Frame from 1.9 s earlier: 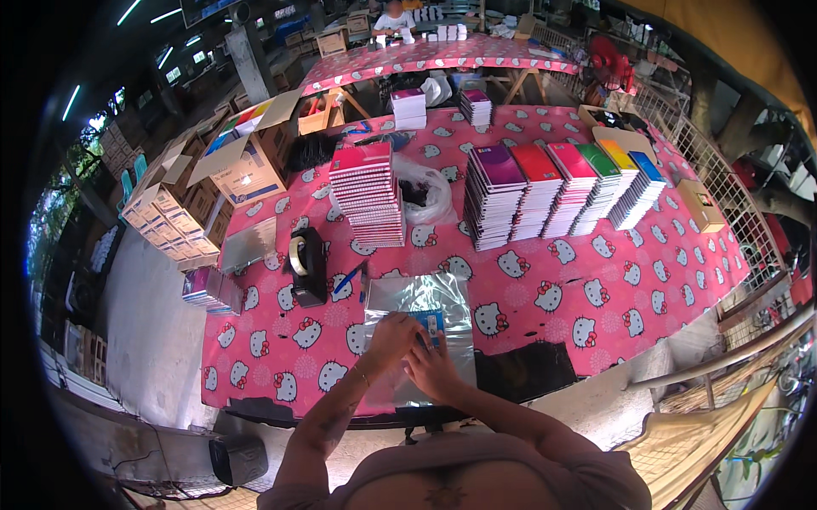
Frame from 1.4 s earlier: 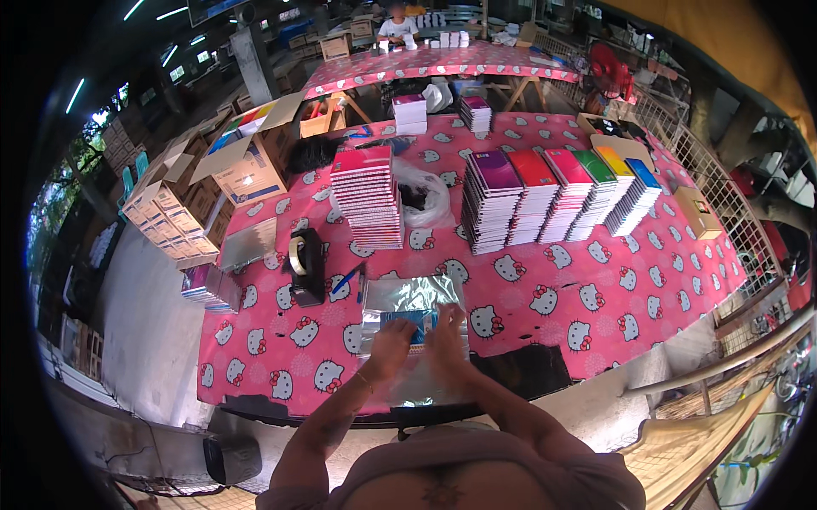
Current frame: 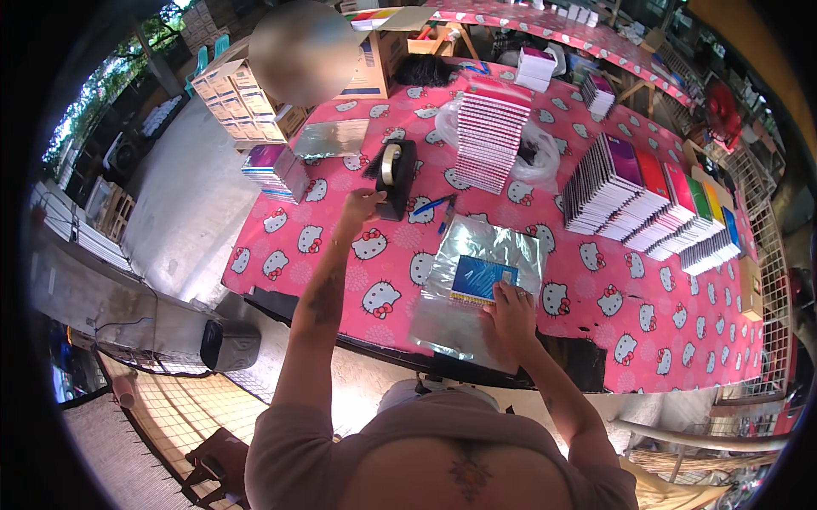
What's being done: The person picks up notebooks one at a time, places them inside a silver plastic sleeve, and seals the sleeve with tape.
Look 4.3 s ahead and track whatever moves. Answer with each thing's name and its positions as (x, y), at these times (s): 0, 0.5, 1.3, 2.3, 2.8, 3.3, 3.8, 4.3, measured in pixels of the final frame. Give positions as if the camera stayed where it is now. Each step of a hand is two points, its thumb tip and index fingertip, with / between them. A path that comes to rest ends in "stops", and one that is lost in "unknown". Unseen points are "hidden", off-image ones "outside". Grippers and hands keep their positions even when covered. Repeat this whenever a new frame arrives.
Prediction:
bundle of spiral notebooks: (484, 280) (489, 280) (482, 279) (493, 304) (485, 312) (484, 302) (490, 315) (491, 305)
clear silvery plastic sheet: (480, 280) (485, 280) (481, 279) (493, 296) (484, 304) (486, 295) (492, 306) (495, 296)
left hand: (378, 190)/(377, 192) (379, 212)/(375, 218) (496, 313)/(495, 290) (403, 215)/(384, 181) (373, 210)/(373, 213) (468, 290)/(482, 274) (493, 292)/(501, 289) (483, 288)/(492, 284)
right hand: (488, 311)/(497, 286) (491, 312)/(502, 290) (480, 268)/(486, 265) (500, 316)/(507, 284) (475, 326)/(482, 300) (465, 316)/(476, 290) (501, 334)/(501, 308) (497, 334)/(497, 303)

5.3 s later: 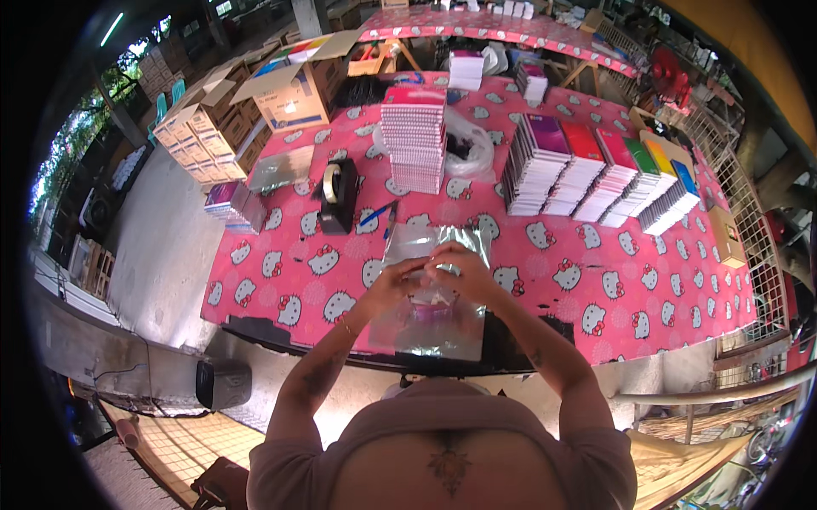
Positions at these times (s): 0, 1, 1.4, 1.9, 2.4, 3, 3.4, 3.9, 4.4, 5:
clear silvery plastic sheet: (433, 287) (430, 295) (436, 291) (435, 291) (429, 295) (432, 292) (432, 296) (438, 293) (435, 296) (436, 304)
left hand: (425, 281)/(430, 260) (419, 300)/(426, 287) (430, 285)/(427, 259) (327, 209)/(328, 213) (312, 224)/(308, 226) (427, 280)/(424, 280) (448, 309)/(434, 271) (423, 299)/(416, 269) (322, 213)/(321, 214) (325, 222)/(324, 223)
right hand: (433, 274)/(432, 265) (436, 301)/(436, 288) (442, 288)/(446, 266) (446, 284)/(451, 275) (441, 285)/(445, 276) (440, 285)/(449, 274) (459, 314)/(452, 316) (444, 314)/(446, 285) (425, 318)/(432, 288) (422, 316)/(426, 295)

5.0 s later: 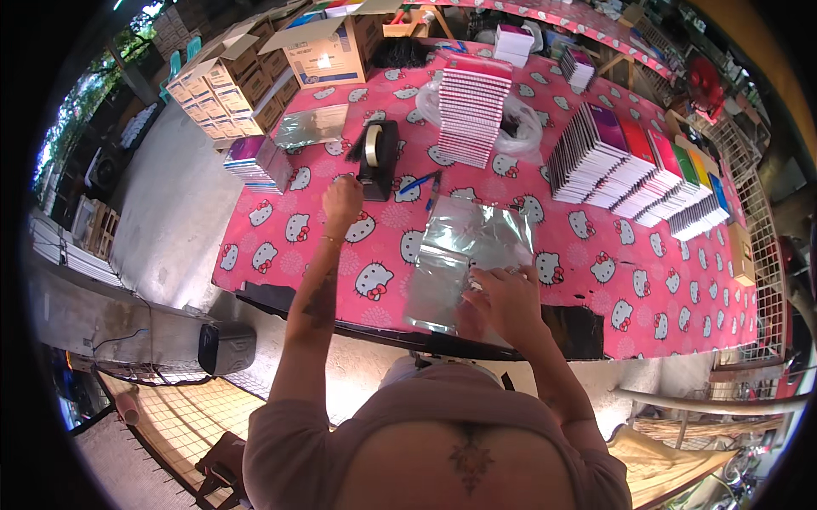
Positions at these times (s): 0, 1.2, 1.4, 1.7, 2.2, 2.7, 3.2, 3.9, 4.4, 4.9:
left hand: (358, 186)/(356, 187) (461, 277)/(467, 271) (485, 272)/(492, 268) (500, 268)/(503, 236) (469, 267)/(471, 246) (472, 296)/(485, 283) (487, 266)/(479, 247) (341, 193)/(341, 195) (494, 266)/(489, 258) (487, 305)/(482, 260)
right hand: (471, 298)/(477, 276) (512, 302)/(532, 269) (495, 316)/(493, 288) (498, 300)/(497, 272) (486, 269)/(485, 240) (494, 293)/(494, 276) (493, 281)/(500, 262) (487, 279)/(493, 265) (498, 276)/(506, 259) (486, 303)/(500, 273)

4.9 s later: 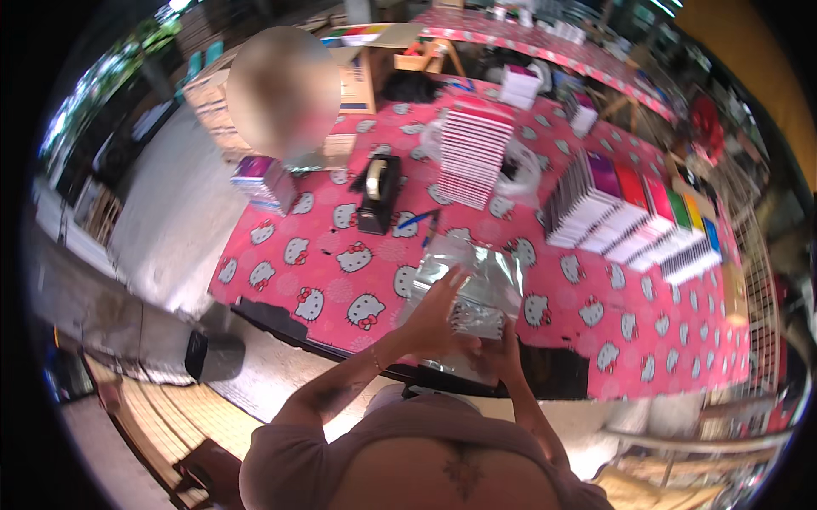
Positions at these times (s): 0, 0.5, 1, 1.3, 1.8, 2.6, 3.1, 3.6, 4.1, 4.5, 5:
bundle of spiral notebooks: (476, 323) (258, 164) (237, 153) (254, 160) stops
clear silvery plastic sheet: (476, 323) (257, 163) (237, 152) hidden hidden hidden hidden hidden hidden hidden hidden
blue spiral notebook: hidden hidden hidden (718, 235) (726, 235) (688, 348) (688, 348) (688, 348) hidden hidden hidden
yellow spiral notebook: hidden hidden hidden (700, 214) (704, 209) (712, 323) (712, 323) (712, 323) hidden hidden hidden
green spiral notebook: hidden hidden hidden (686, 208) (686, 208) (710, 227) (656, 344) (714, 339) stops
pink spiral notebook: hidden hidden hidden (668, 200) (668, 200) (687, 211) (621, 349) (700, 342) (700, 342) (700, 342) hidden
red spiral notebook: hidden hidden hidden (638, 187) (638, 187) (638, 187) (638, 187) (671, 261) (641, 341) hidden hidden
red spiral notebook: hidden hidden hidden hidden hidden hidden hidden (671, 224) (647, 337) stops
yellow spiral notebook: hidden hidden hidden hidden hidden (705, 217) (705, 217) (705, 217) (705, 217) (663, 312) (620, 337)
green spiral notebook: hidden hidden hidden hidden hidden hidden (692, 215) (692, 215) (691, 215) (677, 297) (606, 342)
purple spiral notebook: hidden hidden hidden (608, 175) (608, 175) (608, 175) (608, 175) (608, 175) (608, 175) (608, 175) (582, 166)
left hand: (475, 342)/(474, 299) (258, 162)/(258, 180) (230, 148)/(225, 170) (461, 159)/(455, 133) (689, 224)/(695, 209) (651, 221)/(665, 206) (638, 326)/(631, 322) (642, 240)/(652, 228) (682, 250)/(694, 232) (697, 276)/(692, 269) (571, 171)/(543, 161)
right hand: (475, 341)/(491, 313) (493, 310)/(498, 293) (527, 337)/(531, 325) (648, 290)/(665, 275) (710, 261)/(714, 251) (673, 237)/(678, 219) (637, 326)/(633, 313) (663, 278)/(668, 268) (698, 248)/(704, 226) (651, 338)/(654, 330) (626, 351)/(627, 339)

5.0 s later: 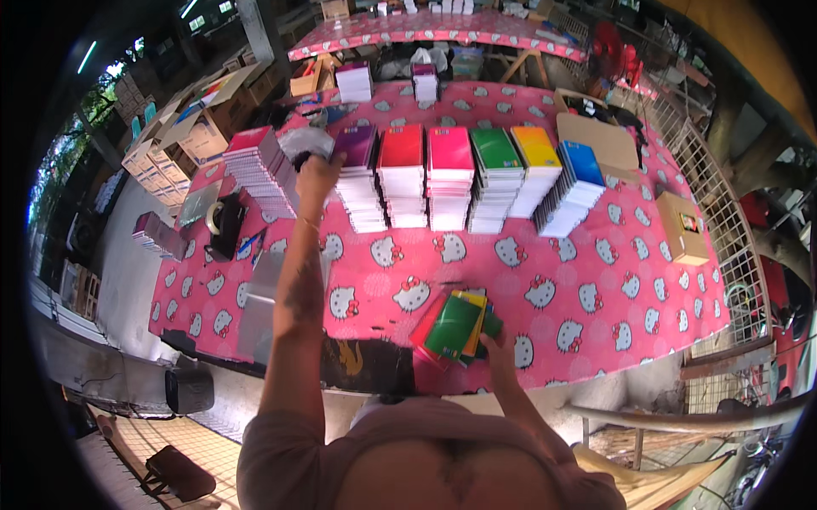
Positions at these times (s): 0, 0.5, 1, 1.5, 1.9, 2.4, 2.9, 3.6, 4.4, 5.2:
bundle of spiral notebooks: hidden (447, 334) (367, 331) (272, 321) (272, 314) (268, 317) (292, 298) stops
clear silvery plastic sheet: (274, 306) (274, 306) (274, 306) (274, 306) (274, 306) (274, 306) (274, 306) (282, 308) (272, 311) (283, 283)
yellow spiral notebook: (474, 319) (426, 304) (377, 287) hidden hidden hidden hidden hidden hidden hidden
green spiral notebook: (453, 326) (425, 339) (372, 313) hidden hidden hidden hidden hidden hidden hidden
purple spiral notebook: (354, 147) (446, 336) (374, 333) hidden hidden hidden hidden hidden hidden hidden
left hand: (341, 157)/(316, 158) (459, 315)/(482, 299) (343, 356)/(346, 330) (283, 341)/(271, 300) (286, 338)/(274, 297) (282, 346)/(269, 299) (285, 283)/(284, 294) (262, 311)/(265, 315) (256, 337)/(257, 331) (302, 260)/(306, 256)
right hand: (482, 335)/(490, 320) (487, 313)/(485, 316) (382, 328)/(385, 319) (278, 342)/(305, 296) (272, 336)/(291, 299) (277, 337)/(293, 302) (323, 325)/(329, 287) (316, 340)/(320, 333) (301, 346)/(304, 339) (275, 329)/(274, 305)

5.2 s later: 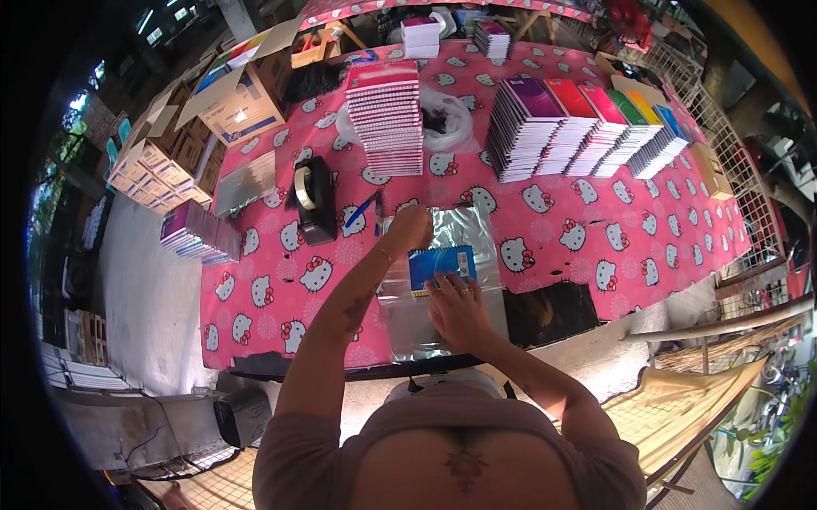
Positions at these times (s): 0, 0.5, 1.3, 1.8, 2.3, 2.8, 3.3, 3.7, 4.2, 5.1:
clear silvery plastic sheet: (439, 252) (449, 259) (438, 270) (440, 271) (446, 268) (448, 267) (449, 274) (449, 265) stops
left hand: (431, 226)/(434, 221) (440, 251)/(445, 241) (446, 290)/(448, 267) (312, 224)/(311, 226) (312, 233)/(312, 235) (445, 269)/(428, 276) (433, 292)/(437, 270) (366, 260)/(360, 242) (316, 226)/(318, 229) (428, 255)/(433, 249)
right hand: (437, 312)/(434, 282) (441, 308)/(436, 281) (458, 294)/(458, 262) (463, 296)/(458, 269) (464, 297)/(461, 274) (459, 298)/(458, 274) (460, 206)/(450, 231) (490, 243)/(479, 222) (441, 293)/(436, 259) (472, 292)/(472, 256)

